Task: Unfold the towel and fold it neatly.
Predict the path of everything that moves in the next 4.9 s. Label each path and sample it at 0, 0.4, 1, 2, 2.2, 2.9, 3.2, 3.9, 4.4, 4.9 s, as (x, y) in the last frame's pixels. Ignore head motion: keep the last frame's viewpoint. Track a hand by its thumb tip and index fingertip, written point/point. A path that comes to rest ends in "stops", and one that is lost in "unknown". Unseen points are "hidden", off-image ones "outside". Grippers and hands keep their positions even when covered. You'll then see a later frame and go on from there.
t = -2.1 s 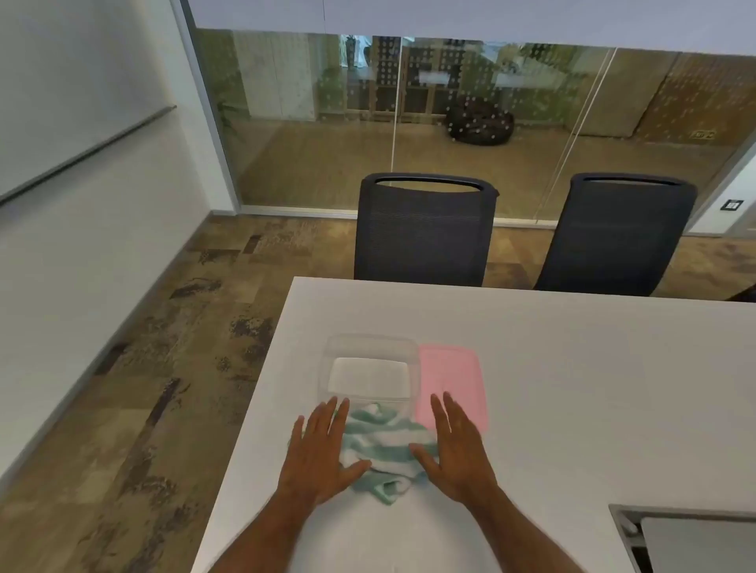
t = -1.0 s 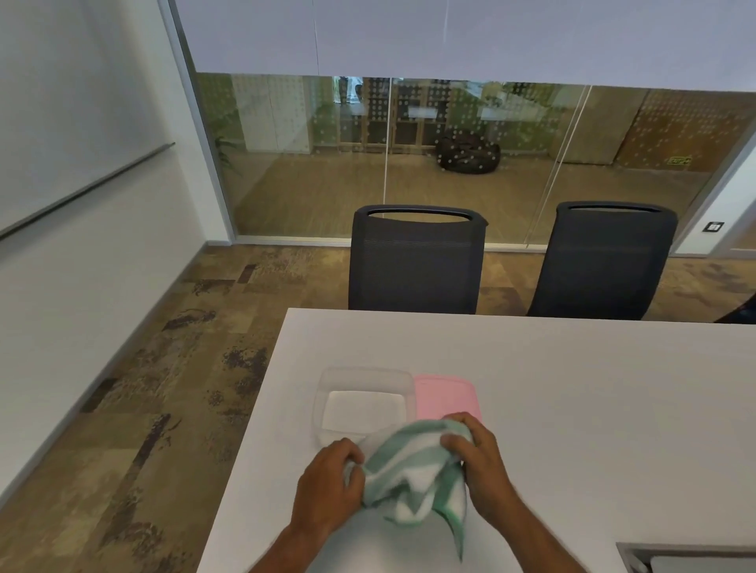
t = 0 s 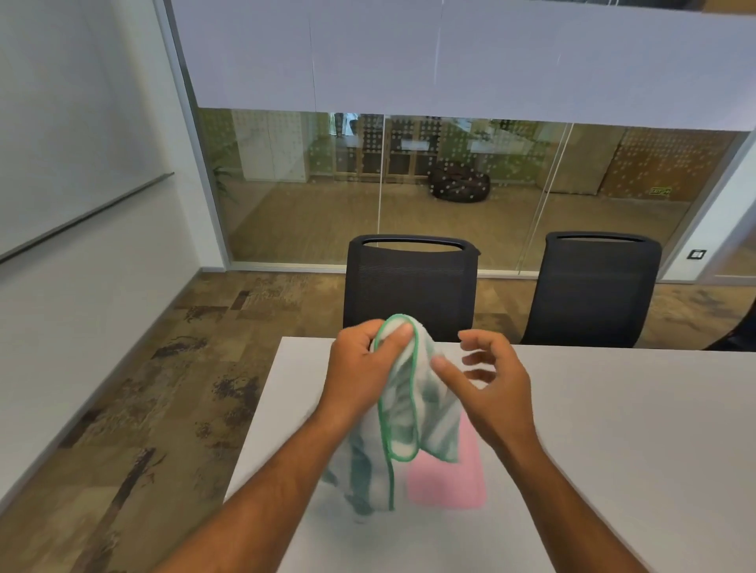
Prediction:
green and white striped towel: (396, 419) (383, 397) (410, 360) (377, 431) (387, 439) (383, 411) (383, 395) (380, 395) (385, 400) (397, 416)
left hand: (407, 325)/(395, 357) (414, 298)/(400, 325) (336, 291)/(349, 277) (361, 335)/(349, 335) (360, 345)/(362, 346) (336, 328)/(341, 328) (330, 320)/(333, 318) (312, 315)/(315, 316) (304, 319)/(309, 317) (320, 333)/(305, 346)
right hand: (435, 358)/(459, 337) (435, 344)/(428, 340) (513, 300)/(491, 293) (426, 358)/(409, 355) (411, 384)/(398, 375) (437, 373)/(429, 373) (446, 360)/(437, 356) (461, 354)/(460, 351) (462, 345)/(463, 345) (472, 338)/(474, 346)

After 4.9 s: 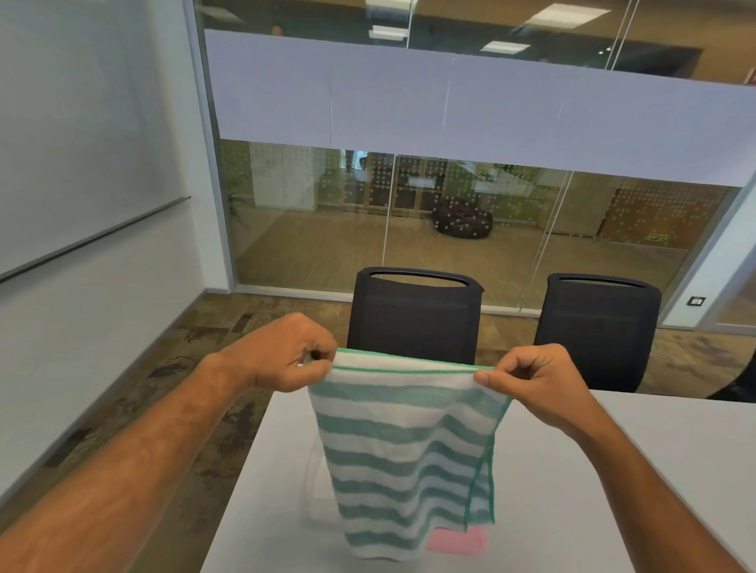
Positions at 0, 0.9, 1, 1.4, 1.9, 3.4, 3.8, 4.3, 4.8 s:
green and white striped towel: (408, 449) (372, 438) (371, 440) (358, 429) (399, 427) (397, 433) (399, 442) (396, 440) (396, 419)
left hand: (336, 363)/(322, 375) (343, 337)/(306, 343) (344, 336)/(308, 341) (342, 337)/(304, 337) (329, 353)/(327, 347) (337, 385)/(347, 347) (334, 403)/(347, 365) (331, 371)/(327, 359) (330, 381)/(330, 373)
right hand: (482, 375)/(484, 384) (469, 376)/(467, 374) (468, 374)/(465, 373) (462, 386)/(471, 387) (496, 363)/(482, 362) (468, 395)/(460, 378) (476, 395)/(461, 389) (476, 396)/(473, 384) (472, 405)/(472, 382)

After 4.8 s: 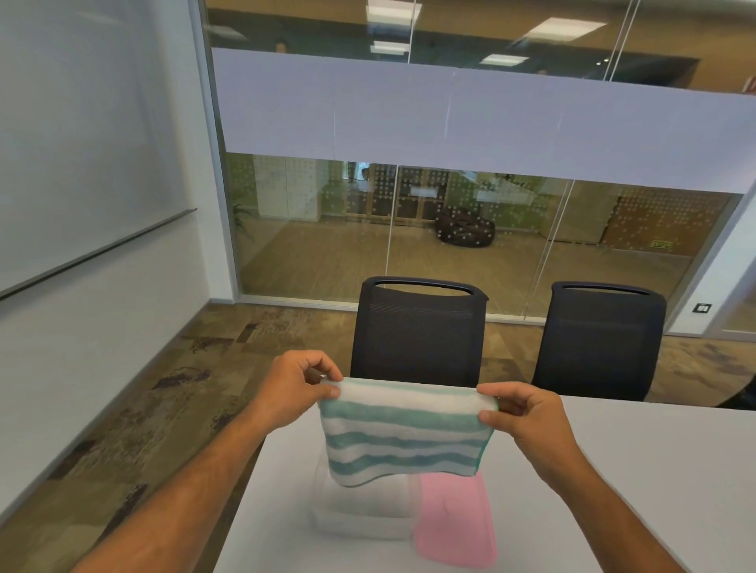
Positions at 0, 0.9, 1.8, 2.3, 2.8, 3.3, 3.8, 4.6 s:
green and white striped towel: (405, 429) (405, 429) (417, 469) (398, 438) (396, 419) (382, 428) (393, 447) (415, 442)
left hand: (339, 391)/(339, 383) (349, 370)/(351, 369) (403, 437)/(407, 335) (370, 395)/(364, 374) (371, 370)/(355, 360) (365, 345)/(348, 336) (348, 376)/(376, 401) (362, 412)/(384, 402)
right hand: (481, 415)/(480, 392) (481, 404)/(477, 394) (412, 402)/(419, 361) (440, 395)/(441, 371) (454, 378)/(447, 361) (406, 442)/(397, 419) (419, 430)/(405, 406) (457, 416)/(445, 408)

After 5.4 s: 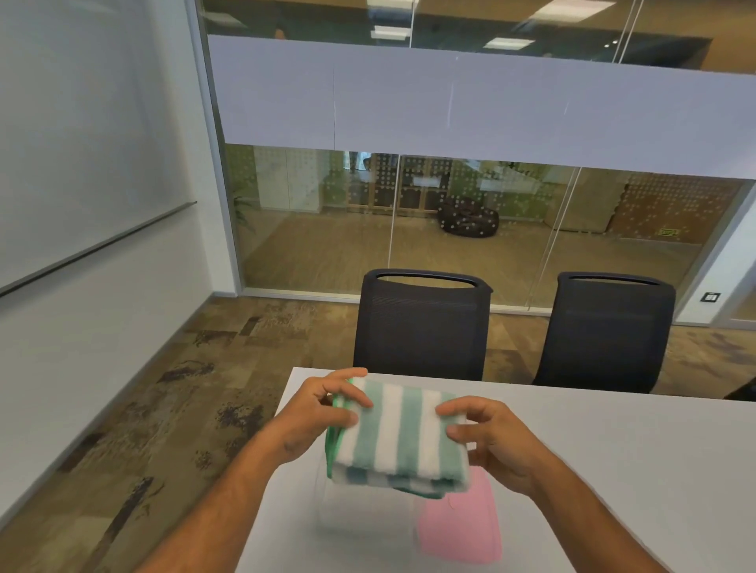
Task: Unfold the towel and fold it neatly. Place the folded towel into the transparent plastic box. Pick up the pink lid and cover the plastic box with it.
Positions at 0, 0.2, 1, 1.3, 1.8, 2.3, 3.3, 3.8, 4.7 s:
green and white striped towel: (398, 435) (392, 426) (372, 463) (369, 479) (375, 479) (368, 481) stops
pink plastic lid: (459, 517) (459, 517) (459, 517) (459, 517) (459, 517) (458, 519) (476, 510) (436, 441) (378, 487)
left hand: (360, 419)/(369, 410) (353, 412)/(366, 400) (341, 468)/(358, 439) (341, 468)/(350, 454) (376, 468)/(363, 446) (465, 447)/(445, 444) (479, 457)/(435, 464) (386, 383)/(416, 404) (342, 427)/(336, 417)
right hand: (443, 433)/(436, 419) (439, 426)/(429, 413) (406, 483)/(394, 447) (399, 485)/(392, 459) (398, 475)/(395, 452) (487, 497)/(496, 491) (534, 520)/(529, 509) (502, 453)/(492, 436) (419, 472)/(427, 458)

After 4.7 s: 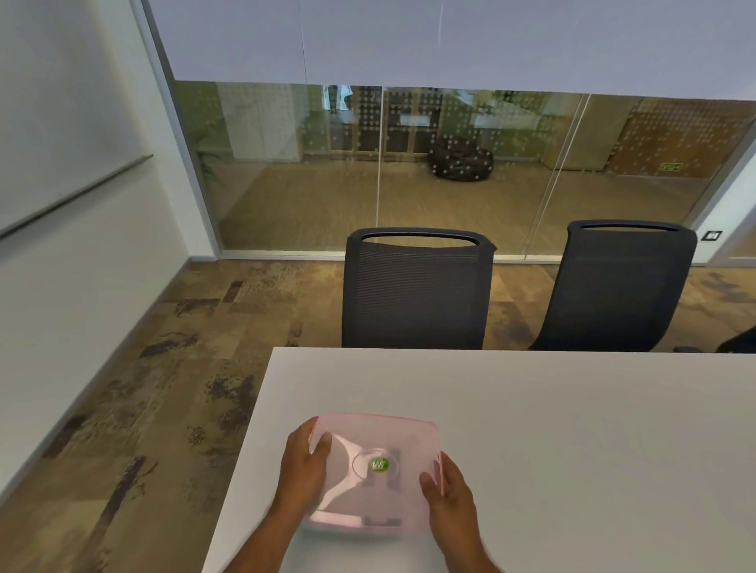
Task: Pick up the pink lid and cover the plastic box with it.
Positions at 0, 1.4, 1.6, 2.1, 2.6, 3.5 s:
pink plastic lid: (374, 471) (362, 485) stops
left hand: (327, 432)/(320, 417) (326, 441)/(314, 444) (325, 443)/(311, 448) (326, 442)/(313, 449) (325, 513)/(311, 455) (323, 526)/(308, 468)
right hand: (420, 479)/(428, 458) (407, 485)/(419, 477) (408, 483)/(419, 475) (405, 512)/(418, 493) (407, 512)/(419, 501) (407, 510)/(419, 501)

